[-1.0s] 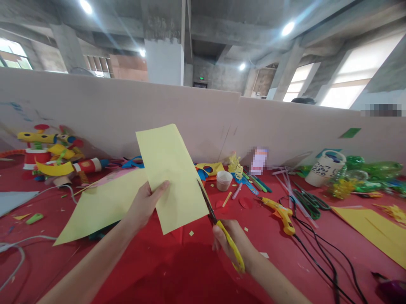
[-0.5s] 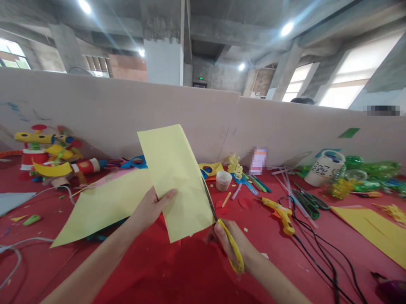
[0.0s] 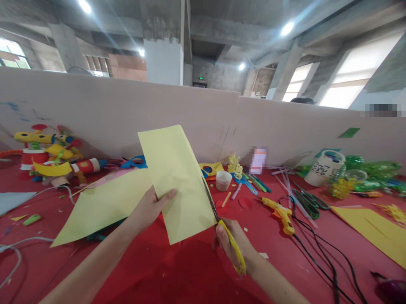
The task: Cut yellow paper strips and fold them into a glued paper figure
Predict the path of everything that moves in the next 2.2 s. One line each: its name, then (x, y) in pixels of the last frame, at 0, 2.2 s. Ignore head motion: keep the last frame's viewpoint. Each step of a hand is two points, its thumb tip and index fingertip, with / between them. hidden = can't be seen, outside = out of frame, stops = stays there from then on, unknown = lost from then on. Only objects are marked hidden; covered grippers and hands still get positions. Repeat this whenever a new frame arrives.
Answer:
pale yellow paper sheet: (178, 183) (178, 199)

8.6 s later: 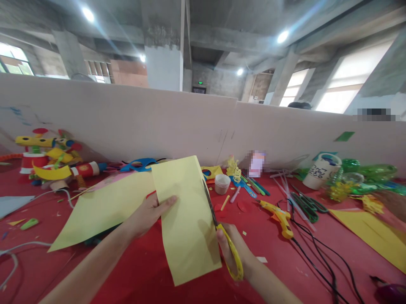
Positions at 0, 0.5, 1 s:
right hand: (217, 227)/(211, 240) (216, 228)/(215, 244) (213, 229)/(218, 246)

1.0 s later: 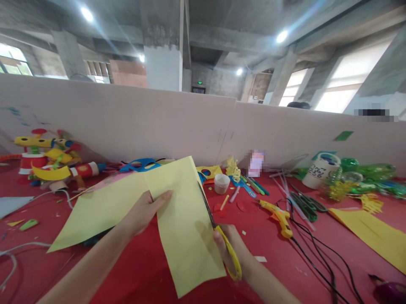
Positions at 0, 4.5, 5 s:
pale yellow paper sheet: (185, 223) (188, 238) (189, 239)
left hand: (173, 192)/(178, 186) (185, 200)/(187, 205) (185, 200)/(187, 205)

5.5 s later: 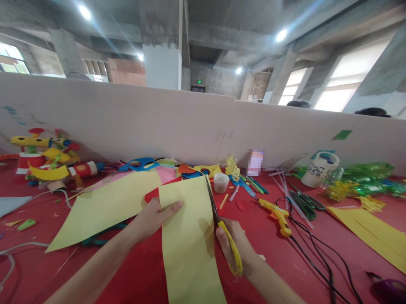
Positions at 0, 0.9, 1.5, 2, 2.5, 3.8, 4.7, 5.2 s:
pale yellow paper sheet: (189, 241) (191, 239) (185, 242) (174, 240) (119, 229) (124, 229) stops
scissors with yellow and red handles: (219, 226) (220, 227) (217, 228) (212, 230) (210, 234) (267, 225) stops
thin yellow paper strip: hidden hidden hidden hidden (182, 221) (234, 259) (198, 223) (203, 266)
left hand: (185, 204)/(190, 207) (187, 204)/(191, 206) (180, 203)/(181, 208) (174, 206)/(177, 210) (138, 176)/(130, 165) (201, 249)/(204, 256) (190, 227)/(191, 225) (193, 228)/(193, 220)
right hand: (214, 226)/(217, 241) (215, 225)/(220, 239) (210, 223)/(219, 241) (211, 218)/(214, 248) (215, 215)/(200, 262) (236, 214)/(237, 215) (206, 233)/(200, 233) (196, 234)/(201, 234)

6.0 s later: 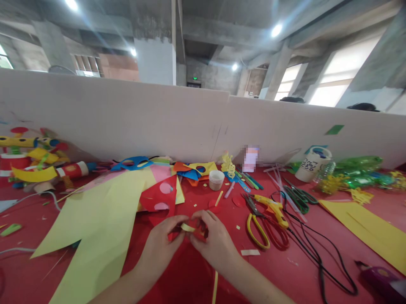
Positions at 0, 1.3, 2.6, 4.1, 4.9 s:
thin yellow paper strip: (200, 245) (204, 251) (182, 253) (175, 259) (176, 259)
left hand: (182, 232)/(189, 220) (187, 228)/(188, 224) (189, 227)/(188, 220) (190, 235)/(190, 238) (194, 238)/(192, 244)
right hand: (195, 235)/(191, 223) (192, 230)/(190, 233) (192, 228)/(194, 227) (193, 233)/(188, 234) (191, 233)/(191, 232)

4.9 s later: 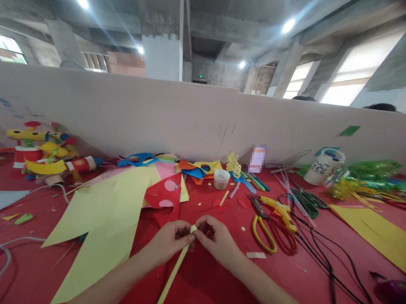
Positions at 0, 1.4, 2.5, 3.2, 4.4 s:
thin yellow paper strip: (181, 257) (191, 242) (193, 239) (191, 240) (178, 248)

